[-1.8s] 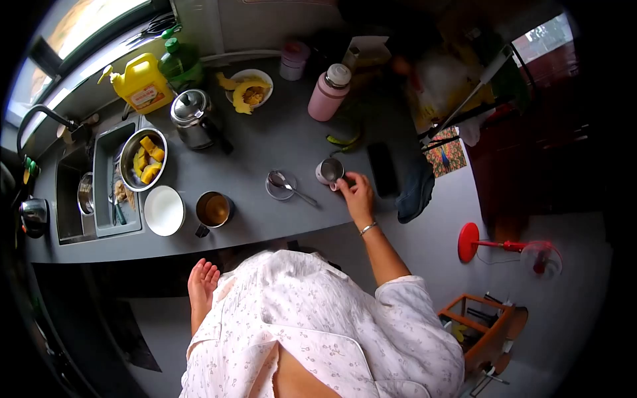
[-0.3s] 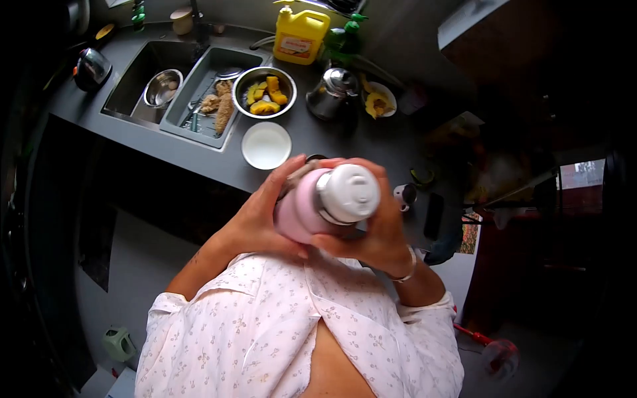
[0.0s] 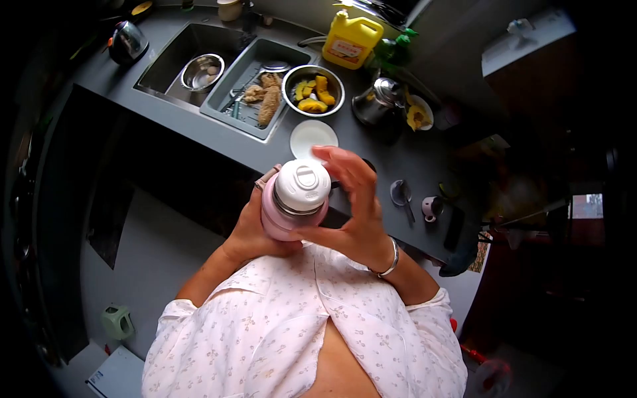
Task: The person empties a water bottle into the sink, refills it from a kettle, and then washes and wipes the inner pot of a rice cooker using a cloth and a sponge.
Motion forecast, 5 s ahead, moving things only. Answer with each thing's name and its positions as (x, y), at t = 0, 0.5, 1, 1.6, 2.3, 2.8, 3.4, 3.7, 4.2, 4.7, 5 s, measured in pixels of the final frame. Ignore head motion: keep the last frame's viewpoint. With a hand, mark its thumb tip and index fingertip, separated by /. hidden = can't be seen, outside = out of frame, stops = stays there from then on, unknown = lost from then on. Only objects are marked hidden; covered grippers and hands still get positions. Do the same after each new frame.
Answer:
pink thermos bottle: (291, 211) (254, 221) (250, 197) (256, 162) (271, 142) (271, 137) (270, 131) (270, 129) (270, 125) (269, 123) (271, 131)
white flip-top bottle stopper: (303, 184) (271, 195) (261, 164) (277, 139) (304, 132) (308, 132) (309, 130) (309, 129) (311, 129) (311, 127) (299, 114)
left hand: (300, 249)/(283, 171) (257, 251)/(247, 187) (242, 229)/(240, 171) (255, 184)/(242, 143) (259, 155)/(269, 121) (260, 145)/(277, 116) (256, 139)/(280, 111) unknown
right hand: (297, 230)/(327, 153) (244, 216)/(257, 190) (258, 198)/(293, 142) (317, 229)/(328, 210) unknown

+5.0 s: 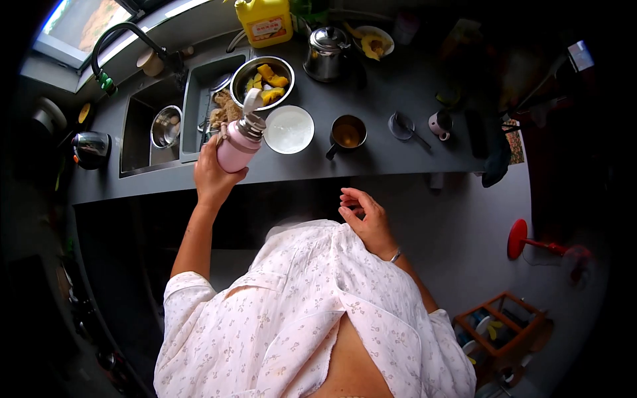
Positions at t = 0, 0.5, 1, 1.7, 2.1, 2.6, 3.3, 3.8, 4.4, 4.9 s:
pink thermos bottle: (239, 145) (221, 193) (200, 229) (172, 225) (167, 228) hidden hidden hidden (179, 192) (201, 185)
white flip-top bottle stopper: (254, 115) (209, 165) (183, 211) (148, 214) (140, 220) hidden hidden (192, 78) (148, 184) (187, 168)
white bowl with dark rim: (289, 129) (289, 129) (288, 130) (260, 157) (228, 209) (199, 207) (233, 45) outside (297, 86) (307, 93)
left hand: (245, 171)/(220, 137) (242, 208)/(197, 185) (221, 239)/(178, 225) (190, 229)/(154, 225) (185, 229)/(147, 230) (189, 230)/(147, 235) (200, 197)/(150, 207) (272, 100)/(206, 111) (202, 198)/(153, 198) (227, 196)/(175, 182)
right hand: (342, 210)/(344, 191) (305, 167)/(310, 159) (292, 149)/(290, 139) (272, 181)/(270, 158) (228, 255)/(256, 176) (239, 340)/(246, 176) unknown

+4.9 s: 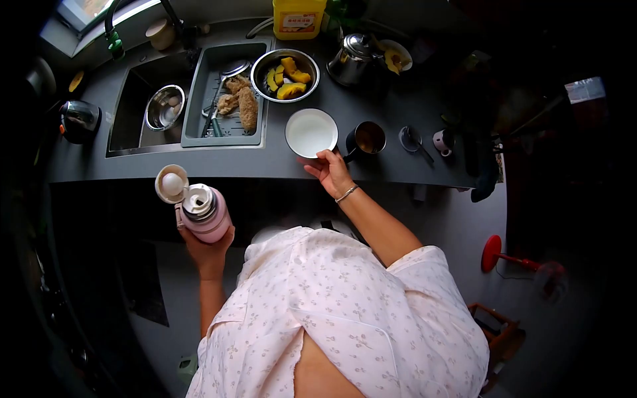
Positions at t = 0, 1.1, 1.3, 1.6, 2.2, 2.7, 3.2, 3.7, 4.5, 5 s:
pink thermos bottle: (206, 215) (248, 183) (249, 166) (252, 143) (267, 132) (253, 147) (173, 206) (101, 220) (104, 167) (103, 155)
white flip-top bottle stopper: (193, 197) (253, 150) (267, 136) (292, 126) (315, 124) (270, 110) (175, 170) (88, 186) (93, 130) (101, 118)
left hand: (229, 228)/(181, 209) (264, 201)/(225, 174) (250, 189)/(228, 152) (241, 162)/(244, 122) (255, 144)/(275, 110) (262, 173)/(239, 127) (181, 230)/(166, 184) (103, 235)/(101, 204) (98, 172)/(106, 160) (99, 156)/(106, 146)
right hand: (320, 154)/(318, 142) (307, 190)/(299, 191) (298, 194)/(291, 193) (305, 215)/(299, 211) unknown

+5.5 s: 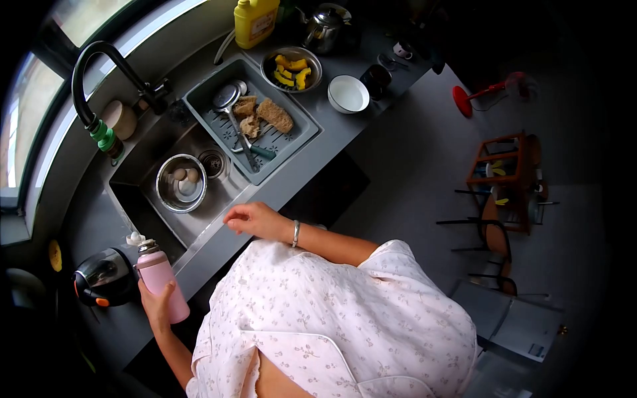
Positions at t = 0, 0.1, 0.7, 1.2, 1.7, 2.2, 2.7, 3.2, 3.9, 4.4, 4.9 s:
pink thermos bottle: (161, 282) (157, 280) (145, 259) (126, 258) (116, 261) (157, 266) (160, 298) (162, 294) (161, 298) (165, 345) (160, 334)
white flip-top bottle stopper: (142, 242) (143, 239) (150, 228) (144, 221) (137, 224) (147, 216) (121, 267) (142, 255) (139, 270) (134, 331) (132, 307)
left hand: (168, 283)/(150, 273) (167, 284)/(146, 272) (151, 280)/(131, 252) (135, 274)/(119, 238) (122, 276)/(112, 239) (173, 279)/(140, 250) (168, 309)/(146, 279) (179, 306)/(143, 286) (179, 307)/(139, 300) (163, 367)/(163, 312) (160, 357)/(157, 302)
right hand: (229, 225)/(226, 224) (228, 225)/(225, 224) (223, 220)/(219, 219) (218, 219)/(214, 219) (215, 219)/(210, 218) (147, 199)/(147, 189) (121, 267)/(116, 263) (124, 258)/(127, 255) (131, 283)/(144, 268) (141, 339)/(120, 335) (137, 331)/(129, 303)

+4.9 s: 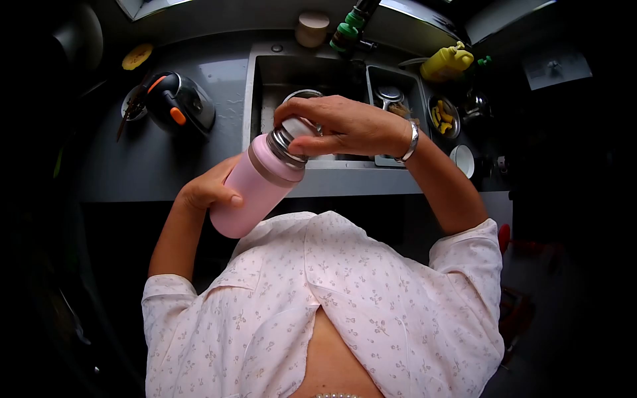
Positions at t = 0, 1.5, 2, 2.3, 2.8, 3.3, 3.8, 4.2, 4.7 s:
pink thermos bottle: (256, 185) (328, 110) (281, 160) (218, 230) (119, 236) (120, 174) (117, 169) stops
white flip-top bottle stopper: (300, 128) (429, 185) (397, 171) (363, 170) (212, 184) (187, 176) stops
left hand: (243, 203)/(274, 159) (330, 130)/(350, 105) (290, 180)/(281, 146) (228, 233)/(227, 221) (122, 249)/(109, 225) (129, 175)/(110, 164) stops
right hand: (290, 148)/(283, 125) (440, 185)/(429, 174) (410, 165)/(392, 162) (372, 158)/(356, 159) (211, 198)/(206, 176) (189, 195)/(195, 165) (235, 273)/(236, 265) (299, 248)/(308, 244) (263, 279)/(262, 282)

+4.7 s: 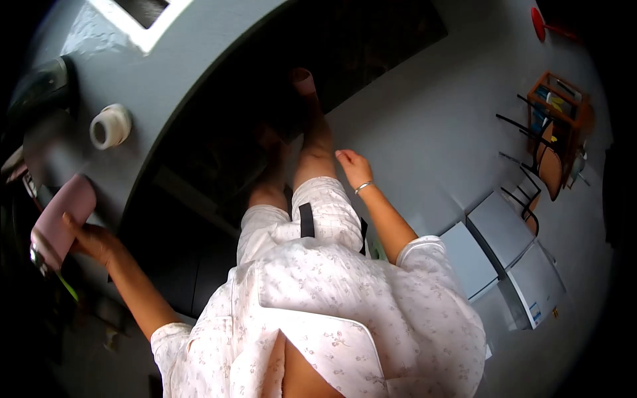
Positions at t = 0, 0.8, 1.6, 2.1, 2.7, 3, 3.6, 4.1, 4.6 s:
pink thermos bottle: (62, 223) (62, 205) stops
steel kettle with black and orange handle: (40, 107) (40, 107) (40, 107) (40, 107) (40, 107) (30, 113) hidden hidden (41, 292)
left hand: (68, 213)/(54, 222) (121, 264)/(105, 265) (140, 197)/(126, 195) (136, 197)/(125, 197) (124, 232)/(114, 229) (101, 254)/(92, 256) (90, 252)/(80, 255) (85, 262)/(79, 260) (88, 262)/(84, 260)
right hand: (336, 152)/(336, 155) (260, 143)/(252, 141) (372, 204)/(352, 200) (372, 222)/(355, 214) (52, 216)/(41, 189) unknown

